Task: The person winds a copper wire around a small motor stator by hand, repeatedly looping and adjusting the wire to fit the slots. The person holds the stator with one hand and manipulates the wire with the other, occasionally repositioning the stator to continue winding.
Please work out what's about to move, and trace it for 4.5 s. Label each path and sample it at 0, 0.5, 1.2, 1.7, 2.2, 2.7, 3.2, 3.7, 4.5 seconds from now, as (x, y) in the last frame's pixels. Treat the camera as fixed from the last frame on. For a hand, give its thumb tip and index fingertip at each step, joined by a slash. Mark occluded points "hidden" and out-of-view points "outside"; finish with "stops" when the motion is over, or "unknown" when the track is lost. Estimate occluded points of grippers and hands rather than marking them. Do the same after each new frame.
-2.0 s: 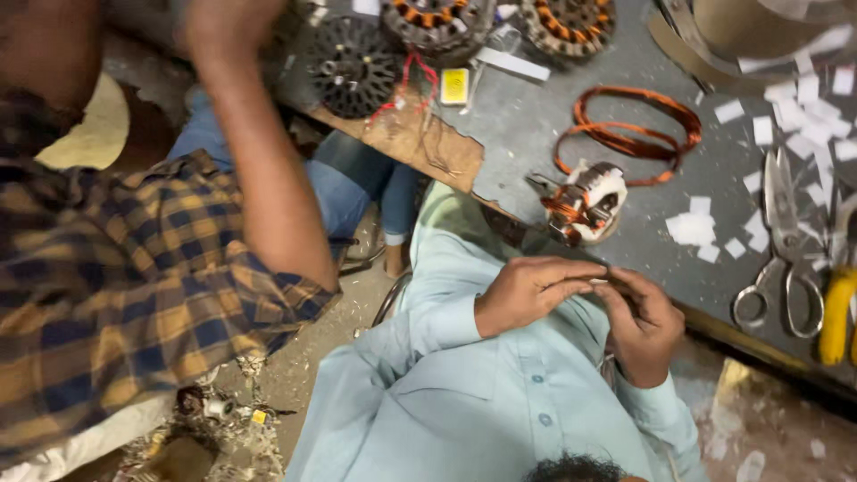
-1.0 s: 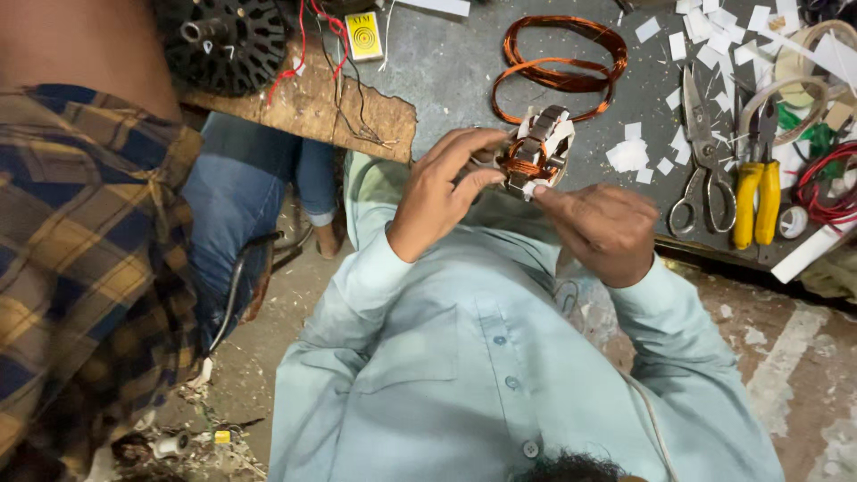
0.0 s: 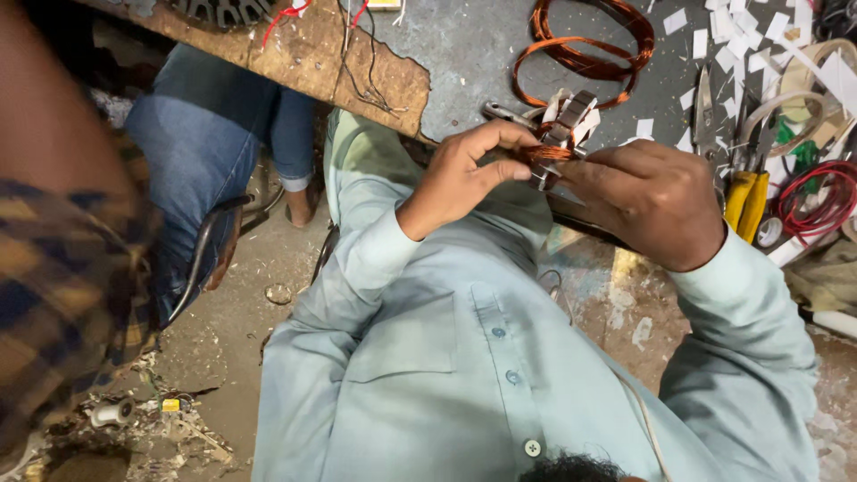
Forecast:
small motor stator with white insulation and copper windings: (562, 137) (563, 134) (565, 135) (563, 140) (568, 135) (576, 138) (577, 138) (598, 108) (588, 118)
left hand: (528, 171)/(533, 144) (528, 169)/(531, 148) (540, 174)/(529, 151) (526, 163)/(535, 149) (529, 166)/(538, 152) (525, 167)/(526, 143) (526, 174)/(525, 161) (562, 160)/(575, 142) (572, 130)/(593, 98)
right hand: (567, 185)/(568, 169) (562, 183)/(562, 171) (561, 178)/(594, 136) (563, 177)/(584, 137) (571, 172)/(587, 136) (588, 181)/(598, 168) (578, 178)/(590, 167) (599, 153)/(608, 145) (602, 127)/(610, 117)

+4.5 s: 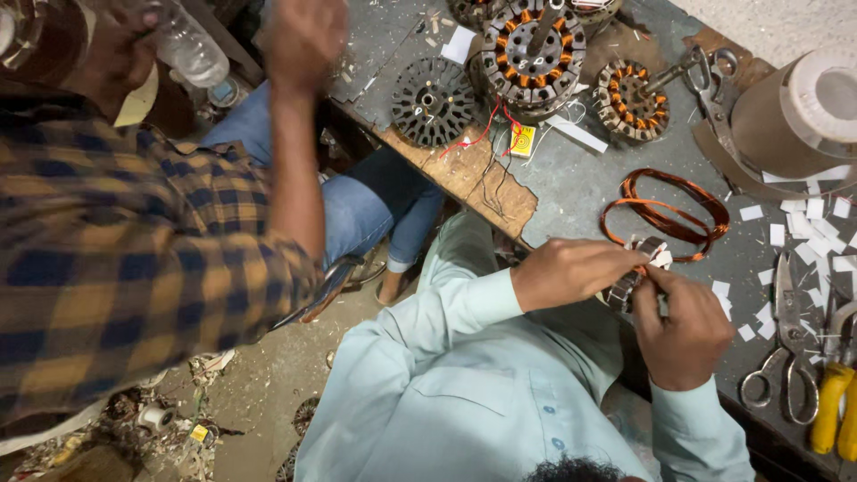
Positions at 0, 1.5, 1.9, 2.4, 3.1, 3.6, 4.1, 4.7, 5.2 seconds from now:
small motor stator with white insulation and copper windings: (637, 270) (627, 292) (622, 294) (621, 295) (623, 297) (612, 294) stops
small white insulation paper piece: hidden hidden hidden hidden hidden hidden hidden (605, 358) (593, 344)
left hand: (623, 273)/(641, 252) (613, 292)/(624, 282) (604, 288)/(612, 275) (578, 294)/(614, 278) (589, 309)/(619, 286) (555, 291)/(574, 261) (564, 324)/(579, 296) (594, 363)/(611, 344) (583, 335)/(588, 327)
right hand: (647, 277)/(654, 271) (635, 304)/(645, 296) (634, 304)/(644, 298) (638, 303)/(643, 297) (630, 309)/(645, 311) (733, 374)/(739, 366) (647, 362)/(688, 343) (605, 367)/(613, 356) (597, 344)/(604, 337)

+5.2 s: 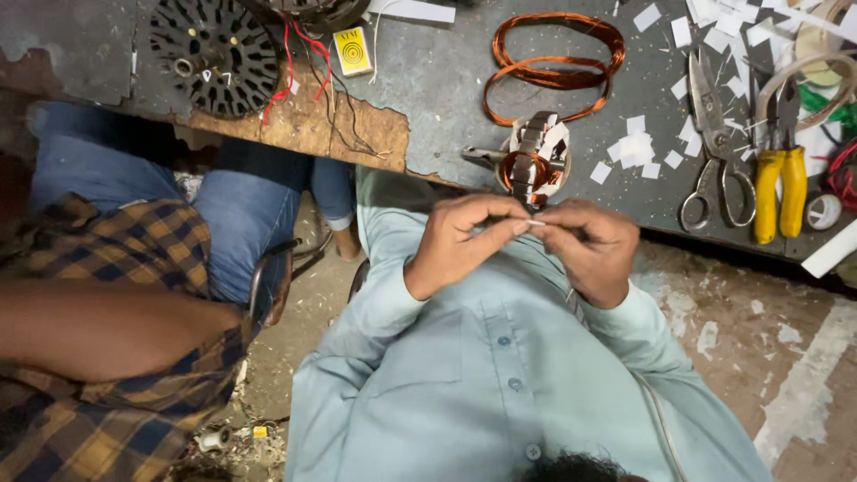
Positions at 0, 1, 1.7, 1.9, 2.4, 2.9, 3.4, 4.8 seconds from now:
small motor stator with white insulation and copper windings: (534, 158) (543, 156) (528, 152) (532, 158) (525, 156) (525, 163) (488, 155) (532, 163)
small white insulation paper piece: (534, 222) (545, 157) (525, 156) (531, 154) hidden hidden hidden hidden
left hand: (519, 219)/(522, 208) (526, 180)/(523, 147) (512, 181)/(522, 152) (508, 190)/(523, 156) (502, 188)/(497, 154) (503, 174)/(498, 155) (471, 143)/(466, 79) (501, 211)/(509, 176)
right hand: (539, 218)/(543, 209) (560, 161)/(564, 151) (545, 175)/(543, 156) (548, 169)/(544, 147) (541, 193)/(554, 159) (543, 180)/(555, 159) (608, 114)/(602, 103) (556, 176)/(558, 166)

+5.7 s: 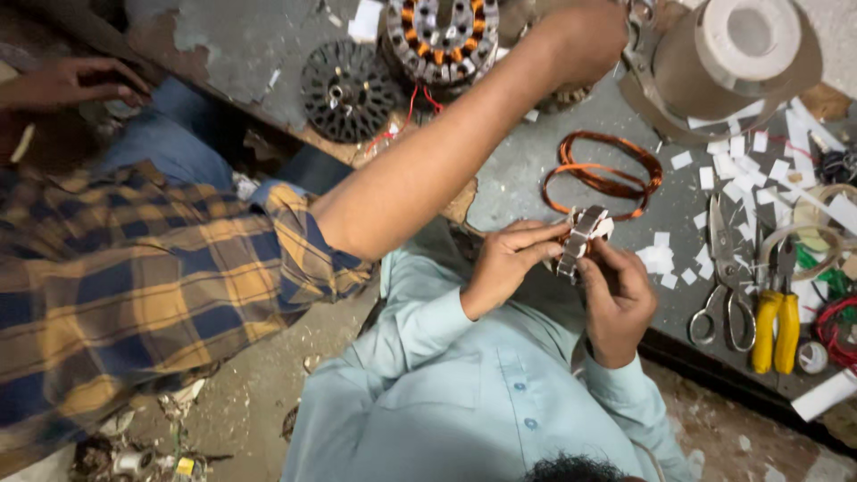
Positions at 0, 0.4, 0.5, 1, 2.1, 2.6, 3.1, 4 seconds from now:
small motor stator with white insulation and copper windings: (580, 241) (585, 244) (585, 244) (585, 244) (585, 248) (584, 245) (585, 236) (597, 234)
left hand: (556, 249)/(565, 225) (545, 242)/(552, 218) (538, 243)/(541, 214) (528, 252)/(522, 216) (555, 288)/(536, 231) (553, 286)/(546, 222) (557, 223)/(573, 213) (573, 221)/(581, 208)
right hand: (585, 262)/(597, 242) (648, 298)/(674, 267) (727, 397)/(782, 365) outside (560, 281)/(610, 220) (563, 294)/(587, 240) (603, 246)/(608, 231) (612, 234)/(618, 228)

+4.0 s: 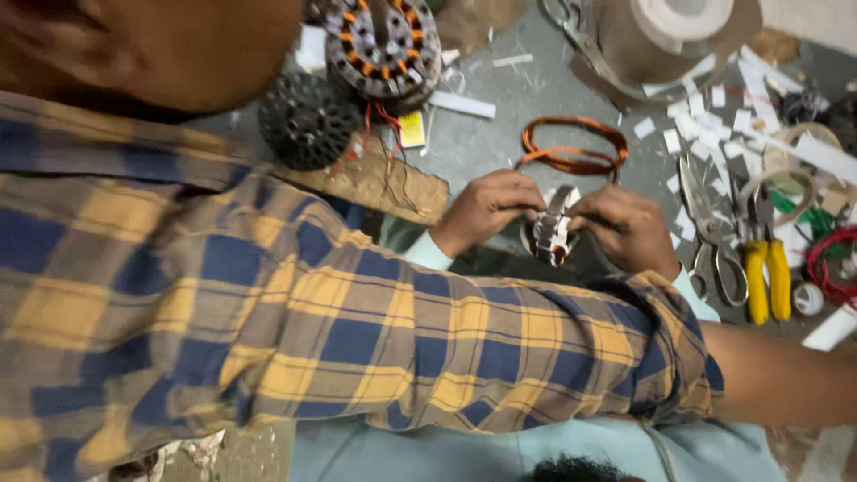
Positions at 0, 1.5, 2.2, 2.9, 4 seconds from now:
small motor stator with white insulation and copper windings: (556, 224) (557, 228) (549, 240) (537, 249) (547, 249)
left hand: (531, 215)/(536, 201) (529, 221)/(537, 212) (511, 230)/(517, 217) (511, 255)/(524, 240) (547, 176)/(548, 158)
right hand: (571, 221)/(575, 213) (575, 232)/(580, 223) (583, 240)/(585, 227) (540, 263)/(553, 252) (520, 292)/(555, 216)

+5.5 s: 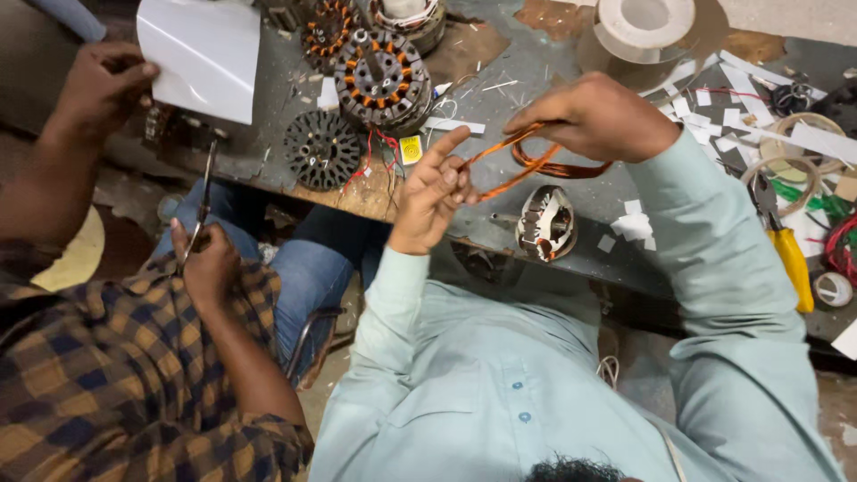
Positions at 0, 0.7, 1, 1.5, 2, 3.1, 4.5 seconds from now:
small motor stator with white insulation and copper windings: (546, 222) (546, 222) (546, 222) (529, 233) (523, 232) (530, 239) (543, 240)
thin copper wire coil: (509, 161) (523, 159) (511, 170) (526, 167) (543, 173) (556, 221) (573, 225)
left hand: (455, 172)/(465, 129) (439, 187)/(428, 164) (490, 234)/(509, 214) (466, 237)/(484, 222) (490, 212)/(503, 199) (503, 254)/(510, 243) (558, 211)/(585, 180)
right hand: (533, 139)/(515, 121) (551, 106)/(540, 106) (537, 122)/(531, 123) (564, 119)/(561, 122) (598, 127)/(598, 119) (554, 263)/(548, 254) (587, 257)/(591, 238)

